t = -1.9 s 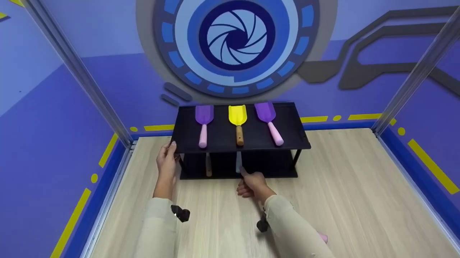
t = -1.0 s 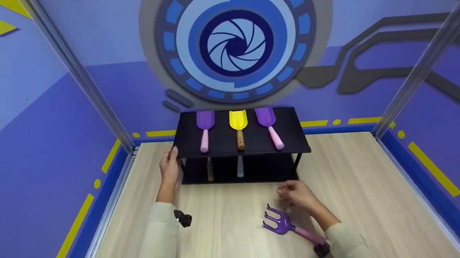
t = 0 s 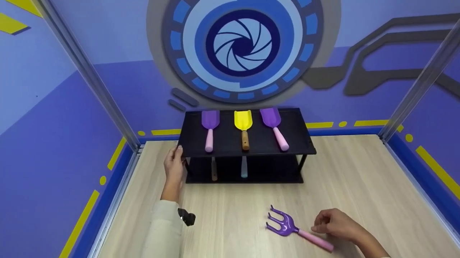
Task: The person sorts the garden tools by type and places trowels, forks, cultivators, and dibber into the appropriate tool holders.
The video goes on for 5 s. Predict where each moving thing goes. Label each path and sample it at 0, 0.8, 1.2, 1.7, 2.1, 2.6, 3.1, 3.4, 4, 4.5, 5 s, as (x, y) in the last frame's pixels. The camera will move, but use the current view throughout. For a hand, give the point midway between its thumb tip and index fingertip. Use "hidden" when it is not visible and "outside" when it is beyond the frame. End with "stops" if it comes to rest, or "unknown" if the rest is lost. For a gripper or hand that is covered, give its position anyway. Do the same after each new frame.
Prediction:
purple hand cultivator with pink handle: (296, 230) (296, 229) (297, 226) (296, 223) (296, 222) (296, 219) (296, 218) (297, 218) (294, 209) (295, 201) (292, 194)
right hand: (316, 229) (318, 242) (319, 240) (318, 236) (319, 236) (320, 234) (320, 234) (322, 235) (317, 228) (313, 221) (307, 213)

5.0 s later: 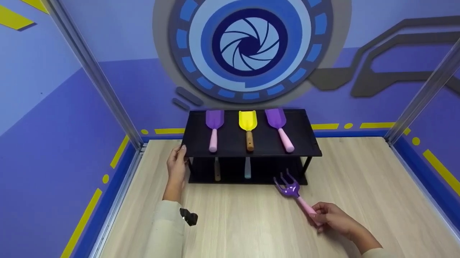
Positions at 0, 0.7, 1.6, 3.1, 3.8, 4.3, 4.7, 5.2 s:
purple hand cultivator with pink handle: (297, 196) (296, 191) (294, 187) (293, 181) (292, 180) (291, 177) stops
right hand: (311, 216) (308, 211) (305, 209) (300, 202) (299, 199) (297, 197) (296, 197) (294, 195)

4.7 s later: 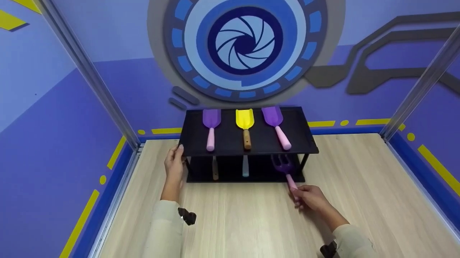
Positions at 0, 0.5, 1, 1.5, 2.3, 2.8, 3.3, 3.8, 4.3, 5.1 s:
purple hand cultivator with pink handle: (288, 174) (287, 173) (286, 171) (285, 170) (284, 169) stops
right hand: (294, 194) (292, 192) (290, 189) (290, 189) (289, 188) (288, 186) stops

